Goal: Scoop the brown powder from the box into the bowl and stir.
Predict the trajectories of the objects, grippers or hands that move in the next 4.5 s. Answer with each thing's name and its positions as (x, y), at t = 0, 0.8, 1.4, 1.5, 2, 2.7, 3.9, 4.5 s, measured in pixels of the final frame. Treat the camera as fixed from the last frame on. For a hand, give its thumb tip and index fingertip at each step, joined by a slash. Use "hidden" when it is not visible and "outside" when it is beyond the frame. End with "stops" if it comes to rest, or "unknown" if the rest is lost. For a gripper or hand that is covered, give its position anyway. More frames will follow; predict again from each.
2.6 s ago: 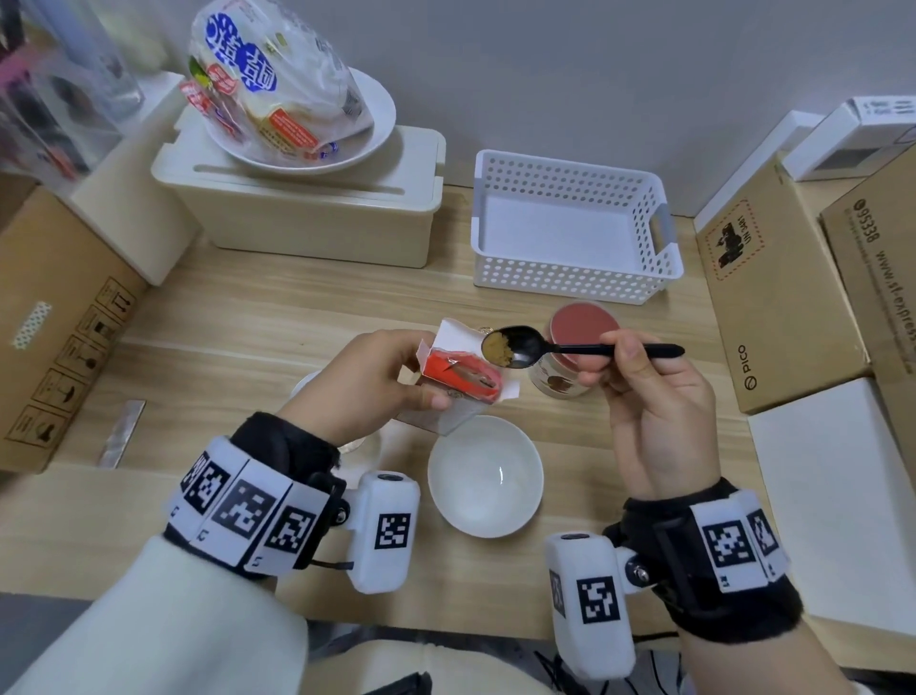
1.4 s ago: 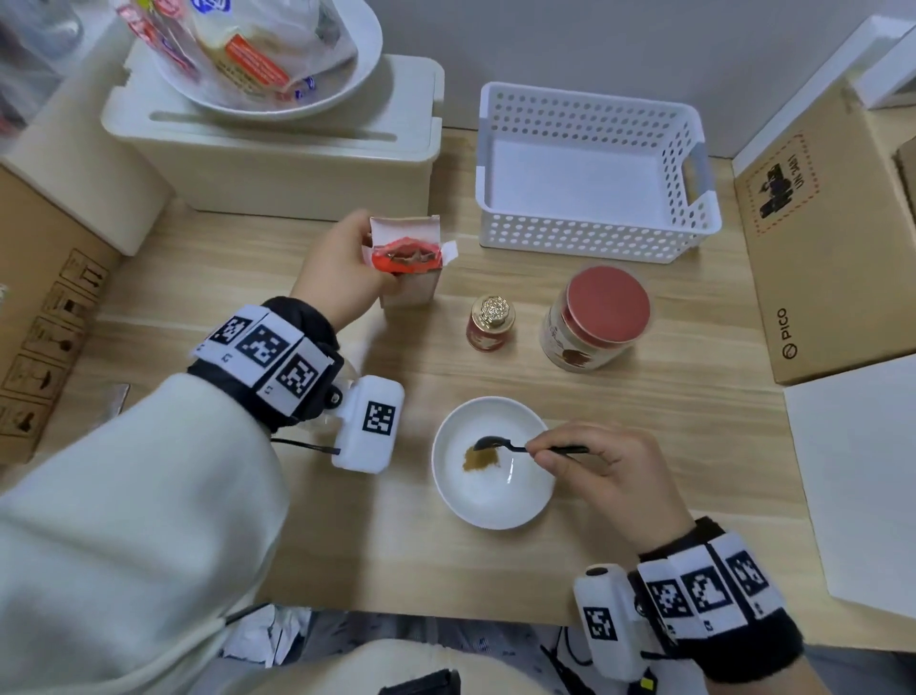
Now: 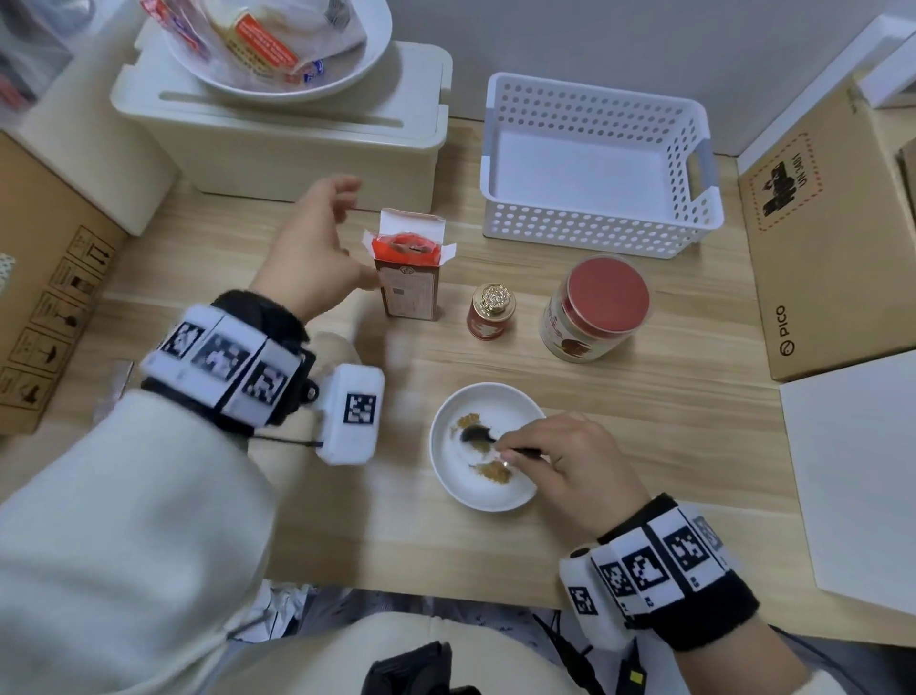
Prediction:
black spoon: (504, 444) (514, 465) (499, 454) (511, 444) (481, 451) (518, 439) (472, 458) (491, 450)
left hand: (382, 276)/(360, 187) (442, 452)/(460, 404) (445, 454)/(468, 408) (444, 453)/(467, 408) (446, 451)/(467, 409) (449, 442)/(467, 424) stops
right hand: (504, 451)/(492, 454) (508, 448)/(500, 457) (504, 445)/(495, 452) (511, 438)/(502, 445) (486, 448)/(476, 453) (521, 414)/(513, 426) (477, 442)/(472, 455) (501, 432)/(492, 438)

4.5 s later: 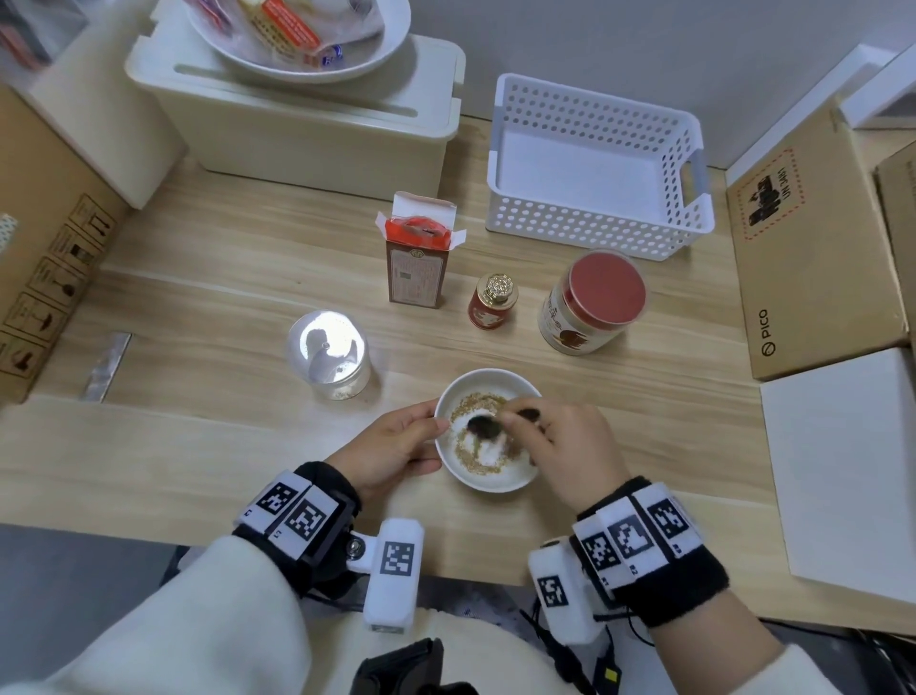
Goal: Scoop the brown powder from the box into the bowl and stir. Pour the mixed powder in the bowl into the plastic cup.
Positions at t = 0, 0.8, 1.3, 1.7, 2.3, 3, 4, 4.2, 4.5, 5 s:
black spoon: (501, 421) (506, 442) (507, 401) (527, 409) (456, 374) (456, 374) (456, 374) (456, 374) (456, 374) (541, 363)
small white bowl: (491, 430) (490, 431) (491, 427) (489, 425) (468, 401) (468, 401) (468, 401) (468, 401) (468, 401) (535, 376)
clear plastic cup: (336, 365) (336, 365) (336, 365) (336, 365) (336, 365) (313, 371) (254, 391) (290, 402) (387, 411) (412, 415)
clear round plastic lid: (326, 347) (326, 347) (326, 347) (326, 347) (326, 347) (308, 358) (338, 359) (344, 382) stops
left hand: (455, 421)/(468, 403) (454, 424)/(466, 410) (445, 412)/(466, 402) (439, 407)/(460, 398) (423, 431)/(440, 407) (346, 400)/(339, 324) (280, 444)/(268, 354) (307, 459)/(310, 366) (395, 465)/(396, 374) (431, 477)/(424, 378)
right hand: (504, 413)/(494, 420) (501, 423)/(493, 437) (506, 399)/(495, 402) (520, 408)/(511, 406) (530, 395)/(551, 334) (309, 391)/(290, 325) (335, 393)/(339, 302) (367, 371)/(364, 297) (524, 378)/(529, 354) (578, 401)/(566, 417)

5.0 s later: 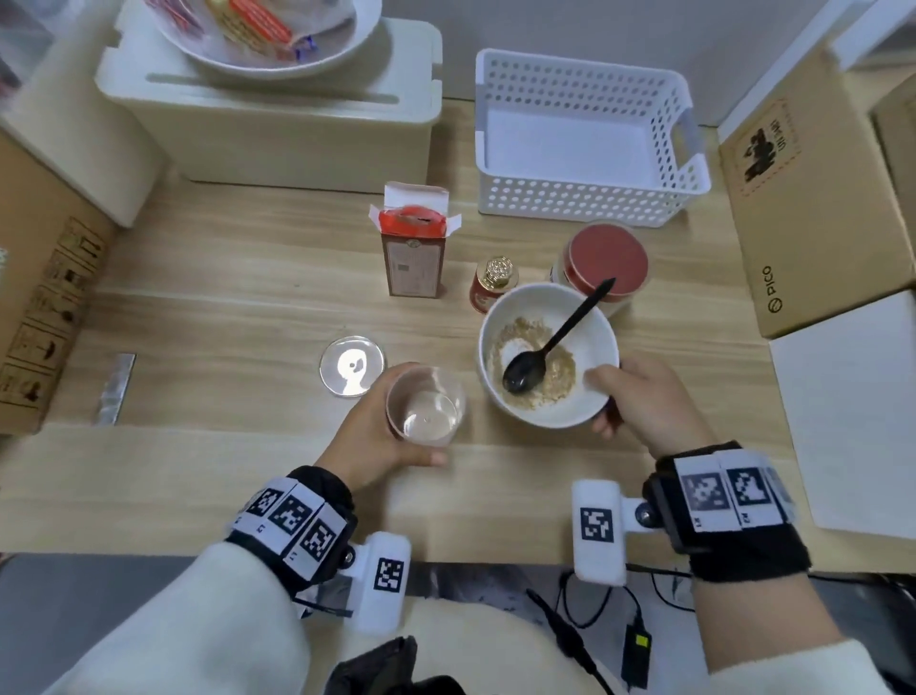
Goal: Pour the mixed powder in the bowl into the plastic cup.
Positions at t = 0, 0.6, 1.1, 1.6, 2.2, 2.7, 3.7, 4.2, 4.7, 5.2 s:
black spoon: (554, 341) (448, 316) (527, 280) (484, 279) (465, 335) (474, 302) (462, 298) (486, 288) (498, 322) (521, 303)
small white bowl: (548, 355) (391, 304) (428, 297) (437, 285) (427, 304) (417, 295) (423, 294) (430, 298) (441, 273) (436, 280)
clear plastic cup: (425, 407) (443, 414) stops
left hand: (451, 466)/(433, 369) (358, 313)/(399, 284) (368, 315)/(402, 267) (388, 289)/(416, 258) (392, 310)/(387, 248) (368, 290)/(396, 262) (366, 286)/(398, 252) (378, 288)/(401, 258) (389, 267)/(408, 245) (397, 300)/(403, 253)
right hand: (590, 376)/(580, 393) (455, 329)/(446, 306) (530, 266)/(545, 216) (495, 268)/(497, 251) (474, 313)/(473, 305) (500, 284)/(498, 282) (484, 294)/(477, 294) (494, 295)/(492, 296) (499, 314)/(492, 318) (516, 307)/(510, 305)

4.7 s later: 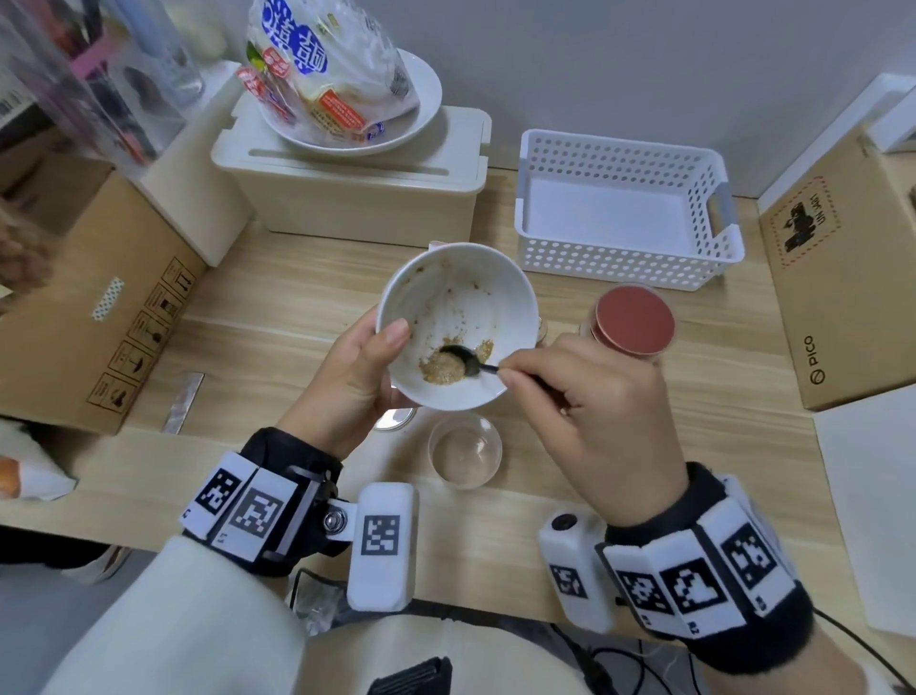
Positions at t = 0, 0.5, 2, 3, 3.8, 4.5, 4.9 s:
black spoon: (490, 368) (509, 352) (526, 435) (512, 459) (513, 454) (530, 468) (541, 442)
small white bowl: (457, 325) (454, 329) (474, 414) (473, 411) (462, 406) (472, 423) (466, 405)
left hand: (418, 316)/(441, 296) (425, 344)/(437, 303) (429, 490)/(448, 383) (427, 490)/(450, 380) (415, 485)/(436, 374) (430, 498)/(452, 389) (417, 483)/(443, 369)
right hand: (513, 363)/(507, 366) (530, 357)/(525, 355) (548, 446)/(540, 438) (539, 468)/(533, 463) (543, 456)/(538, 447) (555, 466)/(551, 462) (573, 453)/(569, 446)

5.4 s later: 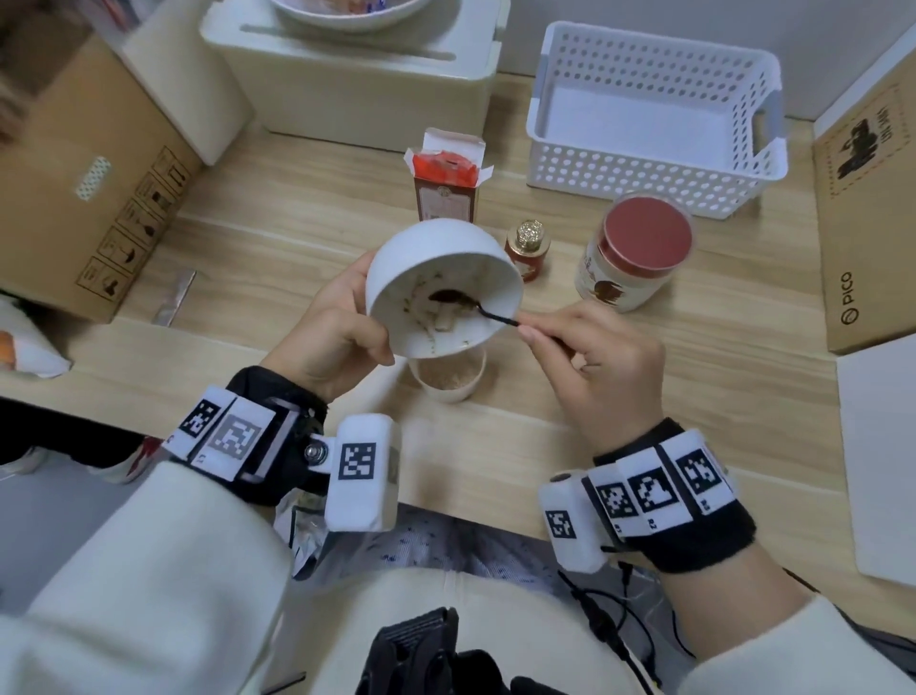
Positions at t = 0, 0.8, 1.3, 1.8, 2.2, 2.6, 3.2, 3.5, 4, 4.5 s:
black spoon: (492, 315) (483, 303) (501, 356) (512, 337) (519, 330) (513, 349) (496, 356) (490, 373) (590, 322) (629, 386)
small white bowl: (444, 288) (453, 286) (461, 299) (462, 299) (451, 301) (450, 303) (448, 297) (444, 296) (539, 301) (618, 375)
left hand: (380, 361)/(426, 263) (385, 359)/(442, 254) (427, 375)/(439, 257) (433, 362)/(445, 255) (412, 374)/(433, 260) (413, 379)/(428, 263) (407, 379)/(428, 258) (400, 375)/(426, 256) (492, 330)/(517, 257) (607, 351)/(610, 374)
right hand: (527, 323)/(524, 315) (510, 313)/(508, 310) (523, 364)/(523, 365) (531, 352)/(530, 347) (536, 344)/(535, 344) (534, 358)/(533, 356) (522, 363)/(520, 365) (516, 376)/(514, 376) (617, 324)/(634, 316) (654, 383)/(641, 385)

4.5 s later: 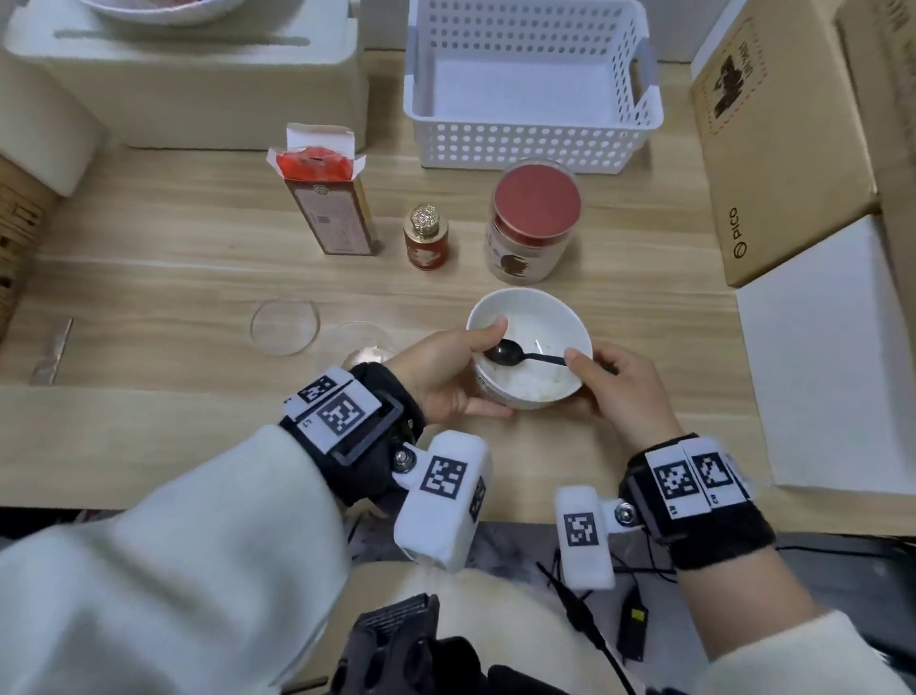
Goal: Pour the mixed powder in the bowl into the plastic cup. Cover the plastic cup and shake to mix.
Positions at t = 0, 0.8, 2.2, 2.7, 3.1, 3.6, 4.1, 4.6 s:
black spoon: (541, 357) (461, 337) stops
small white bowl: (530, 348) (482, 343) stops
clear plastic cup: (358, 348) (358, 348) (332, 350) (352, 351) stops
clear round plastic lid: (283, 325) (266, 318) (325, 339) (334, 338) (329, 336) (344, 342) (328, 337) (334, 338)
left hand: (512, 327)/(521, 349) (288, 302)/(286, 248) (344, 390)/(335, 295) (368, 382)/(369, 306) (362, 373)/(370, 308) (364, 378)/(368, 315) (361, 380)/(367, 310) (362, 378)/(369, 317)
right hand: (567, 348)/(557, 352) (439, 292)/(441, 304) (303, 388)/(318, 287) (312, 384)/(336, 288) (311, 368)/(331, 289) (332, 383)/(336, 304) (312, 369)/(330, 295) (317, 369)/(331, 307)

